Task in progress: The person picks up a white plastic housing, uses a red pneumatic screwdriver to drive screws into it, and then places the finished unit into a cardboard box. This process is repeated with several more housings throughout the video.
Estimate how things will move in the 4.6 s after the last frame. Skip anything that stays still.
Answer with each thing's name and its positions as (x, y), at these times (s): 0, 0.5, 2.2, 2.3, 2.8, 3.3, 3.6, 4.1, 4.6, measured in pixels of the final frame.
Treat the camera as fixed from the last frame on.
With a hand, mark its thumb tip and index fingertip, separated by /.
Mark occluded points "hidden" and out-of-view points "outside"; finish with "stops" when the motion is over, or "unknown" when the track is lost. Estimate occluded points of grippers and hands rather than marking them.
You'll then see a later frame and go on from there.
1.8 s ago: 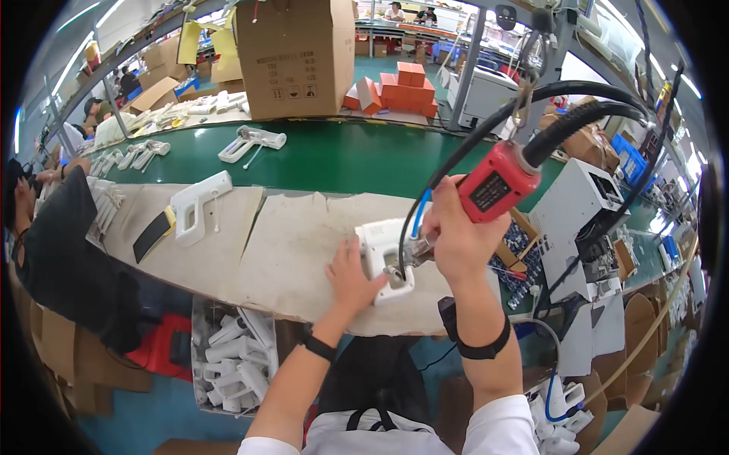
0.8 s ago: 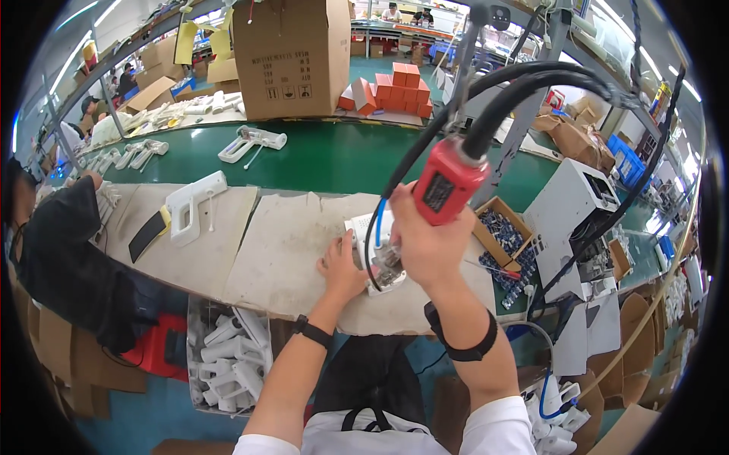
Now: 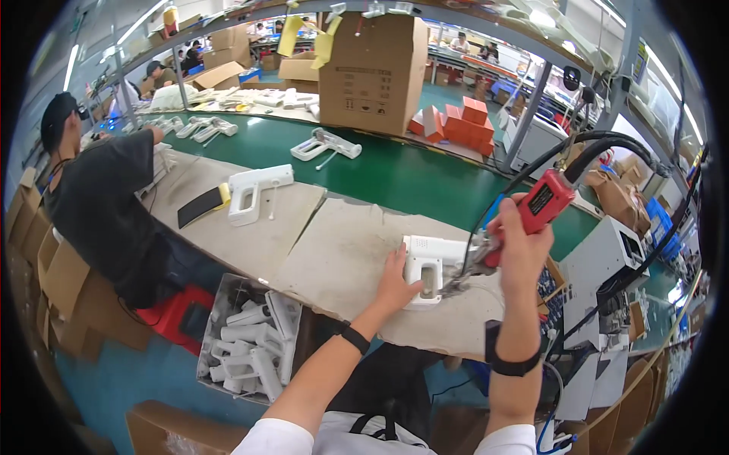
red pneumatic screwdriver: (538, 210) (528, 218) (528, 218) (528, 218) (533, 236) (527, 229) (501, 231) (526, 235) (518, 238)
white plastic housing: (433, 264) (384, 309) hidden hidden hidden hidden hidden hidden hidden
white plastic housing: (257, 188) (257, 188) (406, 290) (394, 292) (399, 288) (400, 286) (398, 286) (397, 286) (402, 293)
left hand: (417, 285)/(400, 245) (334, 335)/(322, 282) (365, 339)/(369, 300) (401, 312)/(402, 268) (434, 315)/(428, 290) (435, 315)/(426, 292) (437, 315)/(423, 301) (436, 312)/(437, 281) (386, 306)/(387, 269)
right hand: (506, 206)/(510, 205) (445, 324)/(447, 306) (473, 426)/(494, 384) (496, 330)/(536, 298) (508, 224)/(512, 223) (496, 219)/(498, 224) (475, 222)/(473, 233) (494, 226)/(494, 234) (488, 227)/(488, 232)

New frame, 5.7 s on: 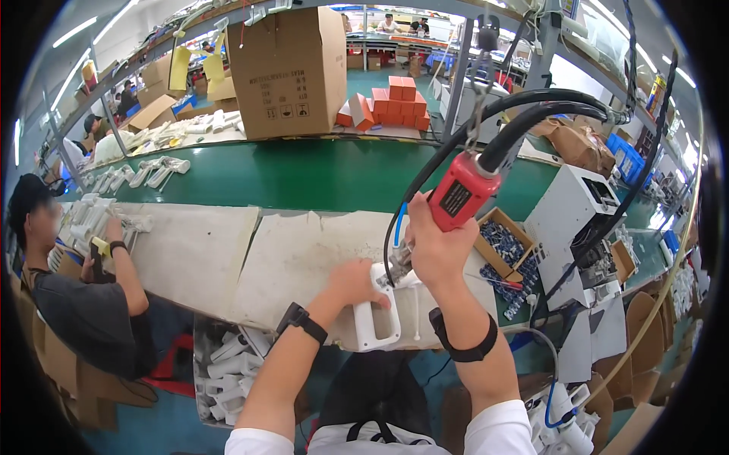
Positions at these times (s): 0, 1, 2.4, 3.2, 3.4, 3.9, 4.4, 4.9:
red pneumatic screwdriver: (458, 198) (404, 186) (415, 196) (437, 193) (449, 189) (392, 217) (486, 221) (447, 230)
white plastic housing: (379, 296) (392, 296) (391, 303) (388, 294) (388, 294) (390, 288) (388, 263) (381, 265)
left hand: (388, 305)/(368, 272) (381, 309)/(352, 275) (382, 308)/(351, 269) (383, 306)/(350, 268) (382, 306)/(349, 267) (389, 310)/(356, 269) (381, 285)/(349, 251) (378, 284)/(347, 252)
right hand: (414, 196)/(415, 208) (364, 185)/(368, 194) (362, 199)/(367, 207) (380, 197)/(385, 205) (389, 193)/(395, 200) (363, 217)/(369, 229) (444, 220)/(447, 227) (419, 227)/(421, 235)

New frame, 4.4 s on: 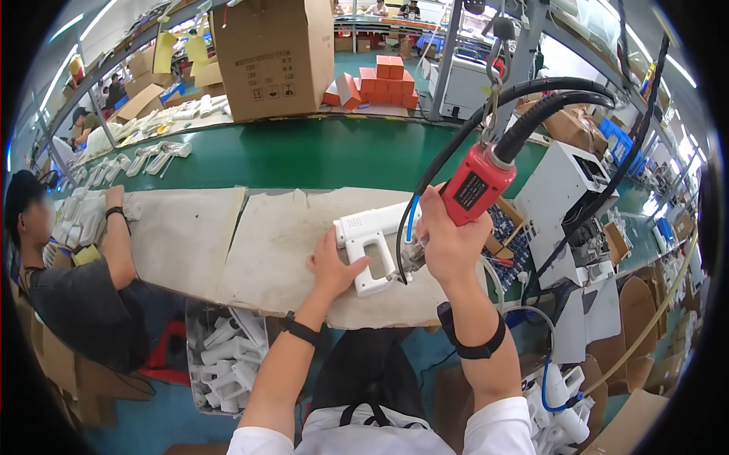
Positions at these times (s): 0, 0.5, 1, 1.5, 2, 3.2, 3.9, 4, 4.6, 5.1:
red pneumatic screwdriver: (472, 191) (431, 201) (402, 191) (451, 157) (442, 177) (442, 177) (453, 181) (468, 189) (443, 178) (423, 183)
white plastic housing: (374, 239) (367, 241) (355, 247) (367, 244) (346, 335) hidden hidden hidden hidden hidden
white plastic housing: hidden hidden hidden hidden (247, 225) (247, 225) (284, 255) (309, 269) (326, 278) (328, 278)
left hand: (367, 261)/(333, 228) (364, 260)/(331, 228) (358, 254)/(335, 226) (358, 260)/(331, 228) (289, 342)/(267, 289) (257, 272)/(241, 230) (316, 286)/(323, 251) (342, 287)/(339, 255) (373, 285)/(359, 263) (376, 282)/(359, 258)
right hand: (426, 187)/(430, 195) (400, 196)/(403, 204) (354, 201)/(356, 213) (393, 179)/(408, 173) (388, 360)/(405, 320) (457, 414)/(454, 384) (421, 190)/(431, 175) (431, 189)/(439, 180) (403, 170)/(406, 176) (389, 174)/(392, 185)

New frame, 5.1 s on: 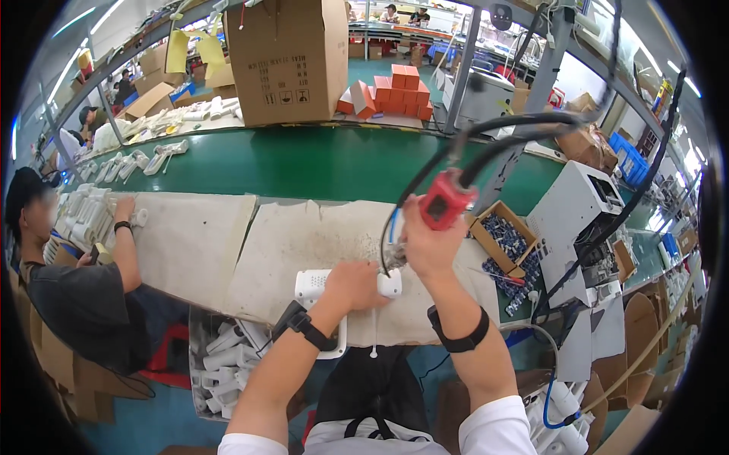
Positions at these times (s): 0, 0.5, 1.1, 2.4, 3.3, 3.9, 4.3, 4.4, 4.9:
red pneumatic screwdriver: (442, 205) (441, 212) (476, 183) (460, 196) (408, 169) (434, 177) (382, 204) (374, 205) (422, 191)
white plastic housing: (338, 295) (332, 295) (377, 294) (377, 290) (389, 288) (387, 287) (388, 282) (388, 284) (386, 271)
left hand: (386, 299)/(369, 274) (385, 300)/(368, 272) (382, 310)/(364, 278) (388, 297)/(365, 265) (381, 304)/(351, 265) (382, 298)/(348, 257) (384, 303)/(354, 263) (384, 303)/(355, 263) unknown
right hand: (408, 195)/(411, 205) (407, 208)/(413, 214) (443, 169)/(437, 167) (413, 193)/(416, 199) (368, 166)/(371, 176) (373, 176)/(375, 181) (346, 205)/(350, 209) (343, 208)/(348, 210) (376, 194)/(380, 205)

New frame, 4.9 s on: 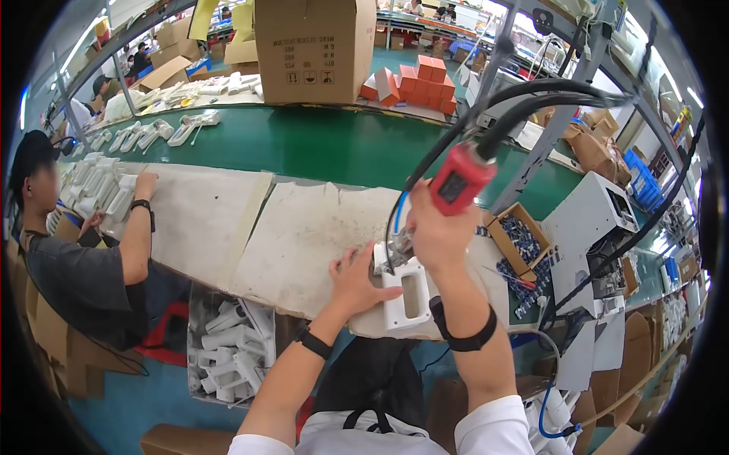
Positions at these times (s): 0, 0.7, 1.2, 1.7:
red pneumatic screwdriver: (457, 184) (527, 212) (487, 216) (442, 216)
white plastic housing: (404, 262) (402, 244) (393, 247) (381, 252)
right hand: (412, 182)/(414, 194) (484, 201)/(486, 208) (450, 209)/(451, 218) (400, 215)/(401, 224)

